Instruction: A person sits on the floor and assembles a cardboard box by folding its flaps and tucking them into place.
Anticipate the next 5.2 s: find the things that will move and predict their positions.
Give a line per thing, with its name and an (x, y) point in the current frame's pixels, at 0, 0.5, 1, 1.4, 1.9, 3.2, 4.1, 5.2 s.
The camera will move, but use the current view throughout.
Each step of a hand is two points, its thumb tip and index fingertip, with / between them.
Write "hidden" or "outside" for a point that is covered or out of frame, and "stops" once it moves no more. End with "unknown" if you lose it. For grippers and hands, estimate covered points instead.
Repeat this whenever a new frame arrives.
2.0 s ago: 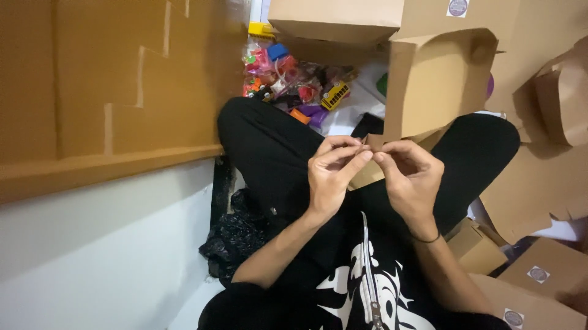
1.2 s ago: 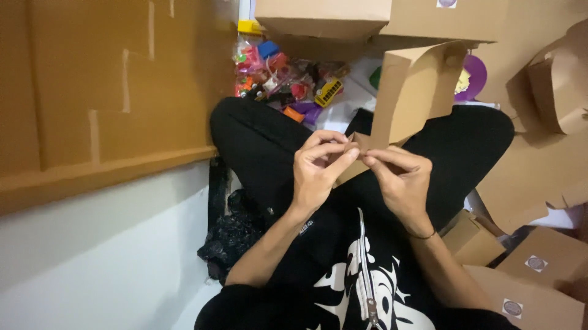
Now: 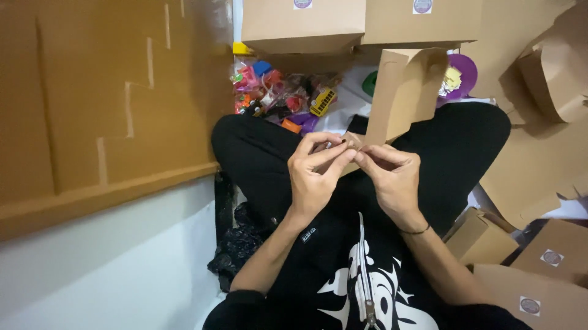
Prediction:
brown cardboard clamshell box: (397, 115) (396, 111) (381, 101) (399, 109) (404, 103) (390, 117) (396, 125) (366, 124)
left hand: (356, 152)/(350, 140) (357, 154)/(350, 136) (359, 149)/(344, 117) (357, 151)/(349, 124) (367, 144)/(360, 112) (325, 144)/(320, 117) (365, 147)/(355, 135) (334, 126)/(329, 103)
right hand: (347, 154)/(353, 147) (355, 152)/(355, 147) (356, 145)/(346, 144) (357, 150)/(353, 149) (362, 143)/(358, 135) (455, 151)/(512, 109) (440, 127)/(435, 130) (412, 127)/(420, 116)

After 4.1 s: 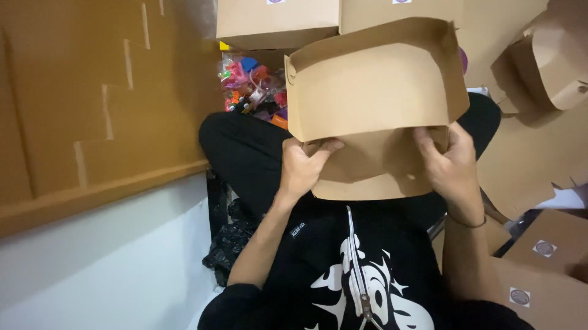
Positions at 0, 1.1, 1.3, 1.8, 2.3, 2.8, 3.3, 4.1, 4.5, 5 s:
brown cardboard clamshell box: (375, 119) (353, 118) (348, 114) (335, 113) (336, 116) (339, 120) (357, 160) (352, 151) (348, 145) (347, 146)
left hand: (345, 142)/(336, 130) (320, 120)/(315, 97) (316, 116)/(312, 98) (313, 111)/(311, 97) (302, 122)/(299, 107) (286, 147)/(284, 125) (308, 167)/(300, 137) (321, 170)/(314, 142) (317, 158)/(296, 129) (316, 158)/(294, 127)
right hand: (418, 120)/(414, 123) (394, 120)/(402, 108) (350, 143)/(346, 125) (346, 146)/(338, 124) (387, 129)/(399, 118) (382, 127)/(390, 126) (384, 157)/(418, 81) (380, 145)/(416, 83) (370, 137)/(421, 82) (370, 138)/(416, 88)

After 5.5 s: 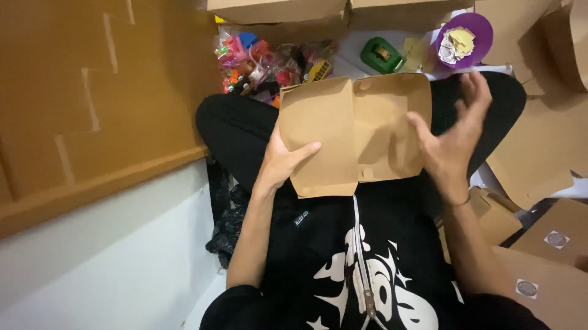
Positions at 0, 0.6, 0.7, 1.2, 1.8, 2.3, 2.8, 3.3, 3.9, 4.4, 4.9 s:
brown cardboard clamshell box: (355, 135) (326, 136) (328, 133) (324, 131) (324, 136) (353, 137) (321, 145) (335, 133) (343, 128) (360, 93) (380, 94)
left hand: (324, 145)/(299, 108) (274, 123)/(308, 116) (279, 125)/(311, 119) (280, 144)/(305, 141) (322, 126)/(344, 127) (311, 111)/(340, 111) (313, 107)/(337, 104) (304, 123)/(320, 114) (331, 111)/(337, 97) (248, 93)/(238, 80) (277, 25)/outside
right hand: (406, 113)/(478, 69) (337, 158)/(344, 132) (334, 160)/(339, 135) (326, 156)/(326, 127) (324, 153)/(328, 121) (324, 175)/(327, 138) (319, 149)/(319, 114) (320, 152)/(310, 116) (389, 129)/(425, 86) (402, 72)/(411, 60) (285, 40)/(294, 25)

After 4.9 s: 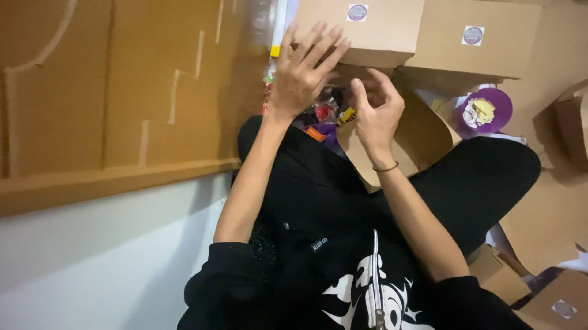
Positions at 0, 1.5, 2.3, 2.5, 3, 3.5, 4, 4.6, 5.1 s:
closed cardboard box with round sticker: (358, 26) (381, 62) (363, 159) (360, 163) (375, 170) (375, 172) (382, 174) (387, 187) (379, 117)
left hand: (342, 66)/(348, 40) (365, 124)/(377, 99) (351, 145)/(355, 122) (348, 148)/(355, 126) (357, 153)/(364, 127) (366, 161)/(367, 127) (372, 163)/(376, 136) (394, 182)/(396, 151) (395, 99)/(386, 83)
right hand: (354, 78)/(362, 69) (379, 99)/(380, 96) (468, 196)/(462, 200) (432, 202)/(426, 201) (419, 194)/(413, 188) (412, 196)/(420, 170) (411, 191)/(449, 169) (399, 208)/(425, 138) (472, 135)/(510, 90)

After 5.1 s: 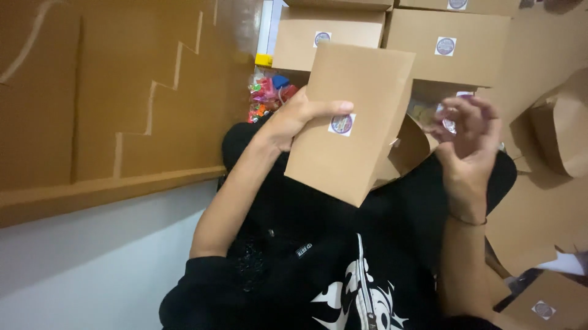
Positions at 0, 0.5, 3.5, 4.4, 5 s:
brown cardboard clamshell box: (409, 147) (409, 147) (409, 147) (420, 174) (374, 159)
closed cardboard box with round sticker: (349, 123) (370, 99) outside stops
left hand: (361, 106)/(354, 90) (383, 90)/(346, 61) outside (296, 172)/(321, 148) (320, 180)/(342, 165)
right hand: (437, 140)/(473, 96) (402, 120)/(410, 86) unknown

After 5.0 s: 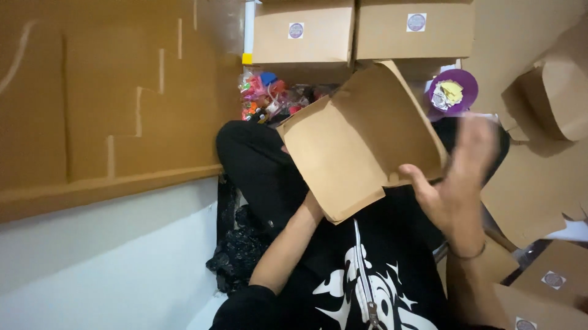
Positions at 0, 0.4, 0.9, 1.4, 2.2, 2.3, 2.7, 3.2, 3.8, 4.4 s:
brown cardboard clamshell box: (363, 142) (363, 151) (360, 157) (369, 131) (367, 113) (363, 119) (366, 108) stops
black plastic bag: (235, 255) (235, 255) (235, 255) (235, 255) (235, 255) (235, 255) (235, 255) (235, 255) (231, 271) (273, 227)
left hand: (313, 169)/(334, 153) (316, 166)/(334, 155) (335, 149)/(349, 144) (347, 116)/(354, 115) (308, 115)/(315, 110) (325, 126)/(318, 120) (319, 137)/(321, 127) (259, 239)/(247, 229) (245, 246)/(251, 252) (232, 172)/(249, 180)
right hand: (404, 165)/(450, 117) (342, 159)/(339, 132) (346, 155)/(342, 130) (374, 155)/(371, 151) (411, 114)/(412, 103) (411, 115)/(409, 100) (400, 108)/(403, 97) (402, 107)/(415, 91) (404, 111)/(416, 92) (436, 137)/(454, 114)

